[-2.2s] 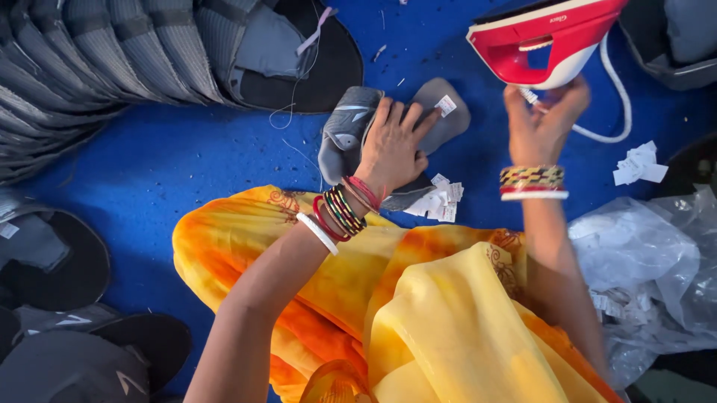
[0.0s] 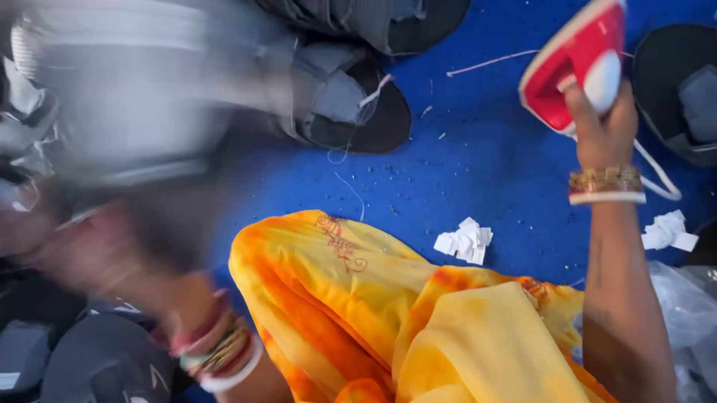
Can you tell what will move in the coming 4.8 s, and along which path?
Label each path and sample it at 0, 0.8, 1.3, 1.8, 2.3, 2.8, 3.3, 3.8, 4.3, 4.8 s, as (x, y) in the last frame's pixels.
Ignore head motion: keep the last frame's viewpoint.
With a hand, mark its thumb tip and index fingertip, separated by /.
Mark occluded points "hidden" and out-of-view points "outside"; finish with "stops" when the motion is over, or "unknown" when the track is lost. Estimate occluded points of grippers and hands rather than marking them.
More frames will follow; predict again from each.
red and white electric iron: (574, 69) (592, 115) (577, 117) (597, 112) stops
grey and black shoe upper: (347, 101) (347, 101) (347, 101) (350, 101) (395, 178) (450, 186) (453, 179) (450, 178) (441, 180) (435, 178)
pink strip with thread: (376, 90) (331, 146) (238, 227) (147, 307) stops
small white label: hidden hidden hidden hidden hidden hidden hidden hidden (551, 220) (481, 154)
left hand: (158, 221)/(133, 225) (312, 150)/(321, 139) (177, 303)/(129, 293) (367, 134)/(354, 142) (342, 180)/(332, 148) (450, 187)/(457, 160) (465, 173)/(466, 155) (462, 172)/(465, 156) (454, 175)/(458, 158) (452, 175)/(458, 155)
right hand: (568, 94)/(586, 78) (573, 140)/(588, 126) (566, 139)/(576, 129) (579, 191)/(612, 180) (414, 177)/(414, 154) (491, 154)/(498, 138) (648, 358)/(655, 355) (641, 372)/(661, 366) (559, 235)/(556, 230) (485, 159)/(488, 150)

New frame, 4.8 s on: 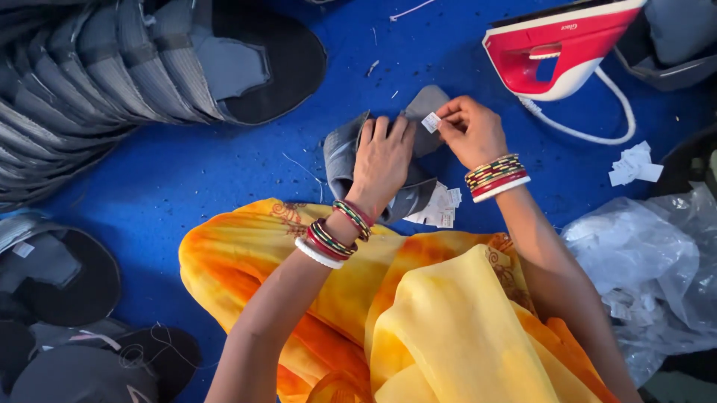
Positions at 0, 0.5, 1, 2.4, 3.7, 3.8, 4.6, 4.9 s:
red and white electric iron: (557, 50) (557, 50) (557, 50) (465, 96) (451, 84) (473, 46) (557, 68) (550, 60)
grey and black shoe upper: (383, 157) (385, 159) (382, 159) (383, 171) (378, 177) (322, 201) hidden hidden
grey and black shoe upper: (258, 65) (258, 65) (258, 65) (258, 65) (258, 65) (258, 65) (259, 57) (246, 74)
left hand: (407, 147)/(410, 123) (408, 150)/(413, 121) (409, 147)/(429, 119) (416, 163)/(414, 146) (392, 161)/(353, 109) (305, 160)/(276, 116) (301, 83)/(293, 87) (284, 107)/(261, 90)
right hand: (441, 123)/(443, 113) (438, 119)/(435, 107) (439, 110)/(432, 113) (441, 83)/(478, 75) (431, 72)/(465, 63) (467, 58)/(487, 42) (535, 91)/(547, 86) (532, 97)/(551, 85)

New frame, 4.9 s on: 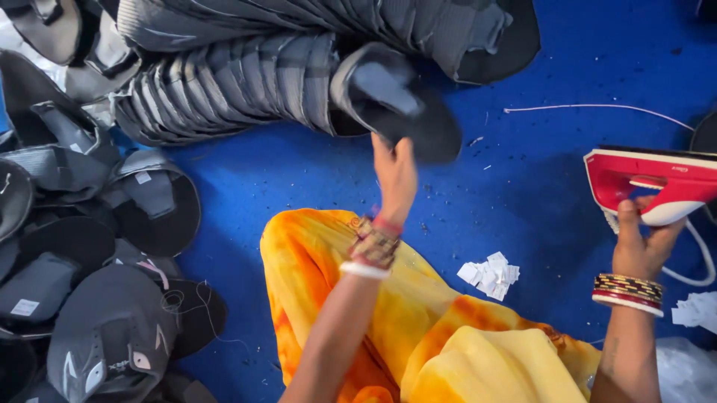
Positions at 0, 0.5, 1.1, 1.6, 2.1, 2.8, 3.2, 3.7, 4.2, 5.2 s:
grey and black shoe upper: (398, 103) (414, 221) (475, 209) (482, 203) (484, 205) (483, 205) (473, 200) (481, 194) (480, 193) (474, 199)
small white label: hidden hidden hidden hidden hidden outside (549, 184) hidden hidden hidden
small white label: hidden hidden hidden hidden hidden hidden hidden hidden (528, 268) (544, 170)
left hand: (402, 138)/(389, 118) (389, 205)/(395, 172) (484, 236)/(505, 183) (495, 232)/(530, 165) (498, 228)/(531, 160) (496, 230)/(526, 159) (496, 229)/(504, 192) (501, 225)/(512, 186) (501, 224)/(512, 186) (513, 230)/(533, 169)
right hand: (625, 210)/(647, 206) (454, 222)/(458, 200) (542, 178)/(557, 165) outside outside outside (544, 186)/(545, 180) outside (533, 274)/(535, 263) (540, 178)/(553, 178)

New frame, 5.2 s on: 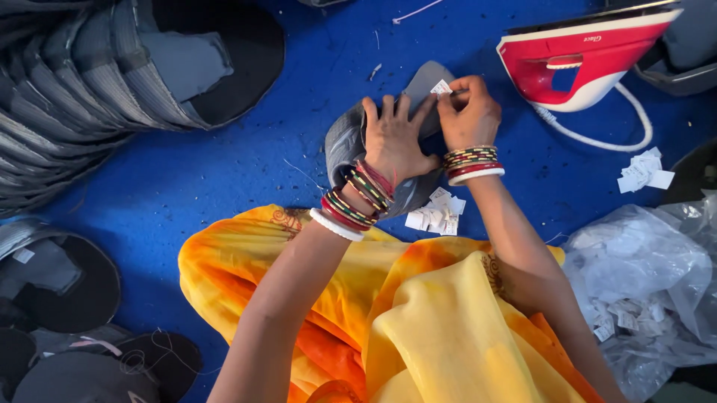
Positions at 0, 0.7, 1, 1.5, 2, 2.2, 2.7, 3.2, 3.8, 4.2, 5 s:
red and white electric iron: (577, 58) (537, 63) (495, 84) (455, 96) (450, 115) (440, 111) (444, 112) outside (521, 3) outside (506, 29)
grey and black shoe upper: (390, 143) (391, 147) (390, 145) (382, 153) (376, 160) (376, 163) (379, 166) (269, 127) hidden hidden hidden
grey and black shoe upper: (207, 62) (207, 62) (207, 62) (207, 62) (207, 62) (207, 62) (207, 62) (207, 62) (225, 62) (230, 64) (325, 128)
left hand: (435, 163)/(432, 92) (436, 165)/(435, 99) (439, 168)/(434, 99) (430, 166)/(418, 132) (422, 172)/(370, 94) (421, 181)/(377, 98) (422, 179)/(382, 102) (203, 151)/(170, 126) (240, 101)/(234, 121) (243, 105)/(254, 117) (290, 164)/(278, 132)
right hand: (445, 97)/(456, 92) (533, 49)/(553, 49) (447, 88)/(489, 78) (427, 91)/(463, 78) (425, 110)/(457, 96) (420, 100)/(456, 88) (421, 102)/(456, 93) (491, 20)/outside (501, 40)/(518, 25) (501, 36)/(522, 13) (446, 120)/(450, 112)

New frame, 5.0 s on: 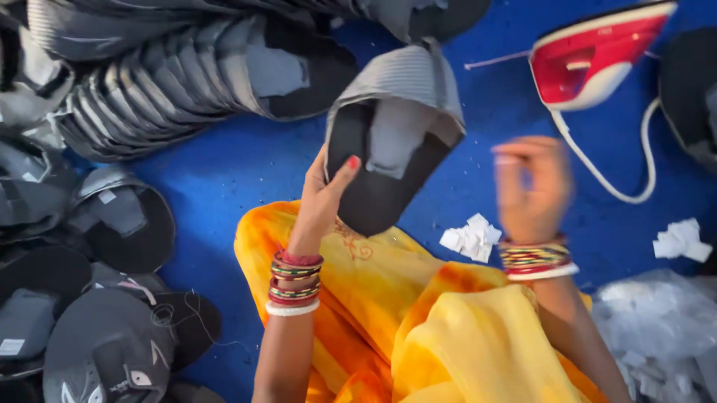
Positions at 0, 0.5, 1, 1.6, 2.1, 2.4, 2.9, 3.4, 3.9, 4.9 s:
red and white electric iron: (592, 58) (592, 58) (592, 58) (592, 58) (592, 58) (592, 58) (582, 100) (536, 140) (499, 146) (507, 167)
grey and black shoe upper: (392, 140) (402, 201) (429, 174) (428, 178) (426, 178) (426, 177) (426, 181) (426, 181) (418, 187) (425, 189)
small white label: hidden hidden (483, 248) (509, 209) (489, 147) (491, 151) (491, 151) (491, 151) hidden hidden
left hand: (355, 164)/(349, 135) (397, 222)/(412, 156) (435, 191)/(469, 171) (439, 195)/(464, 174) (450, 195)/(479, 156) (453, 194)/(481, 152) (453, 199)/(481, 158) (453, 206)/(459, 188) (449, 206)/(458, 183) (458, 228)/(467, 186)
right hand: (505, 155)/(510, 149) (446, 181)/(452, 167) (478, 259)/(494, 259) (507, 201)/(497, 199) (484, 150)/(485, 135) (519, 148)/(546, 141) (571, 97)/(587, 89) (504, 129)/(540, 128) (471, 137)/(506, 138) (480, 151)/(512, 149)

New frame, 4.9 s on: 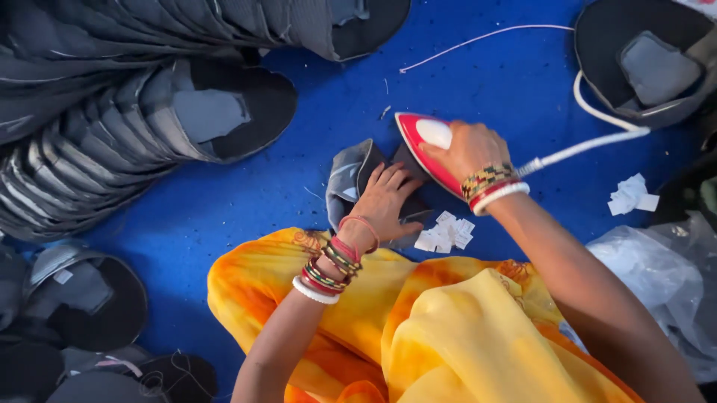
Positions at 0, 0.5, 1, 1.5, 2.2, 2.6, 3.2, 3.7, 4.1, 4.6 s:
red and white electric iron: (446, 157) (505, 37) (531, 84) (523, 79) stops
grey and black shoe upper: (379, 193) (164, 130) hidden hidden hidden hidden hidden hidden hidden hidden
grey and black shoe upper: (230, 112) (229, 115) (229, 116) (299, 177) (380, 184) stops
small white label: hidden hidden hidden hidden hidden hidden (461, 236) (451, 177) (430, 144) (425, 140)
left hand: (420, 223)/(419, 179) (146, 214)/(136, 197) (265, 141)/(260, 149) (262, 207)/(245, 186) (415, 180)/(407, 165) (415, 171)/(410, 158) (414, 171)/(410, 158) (415, 172)/(410, 159) (417, 171)/(410, 159) (415, 169)/(422, 142)
right hand: (421, 143)/(451, 134) (501, 57)/(519, 38) (515, 115)/(555, 90) (416, 179)/(418, 169) (448, 147)/(452, 132) (461, 237)/(468, 229) (467, 241)/(473, 235) (451, 182)/(451, 168) (434, 138)/(423, 136) (428, 130)/(423, 122)

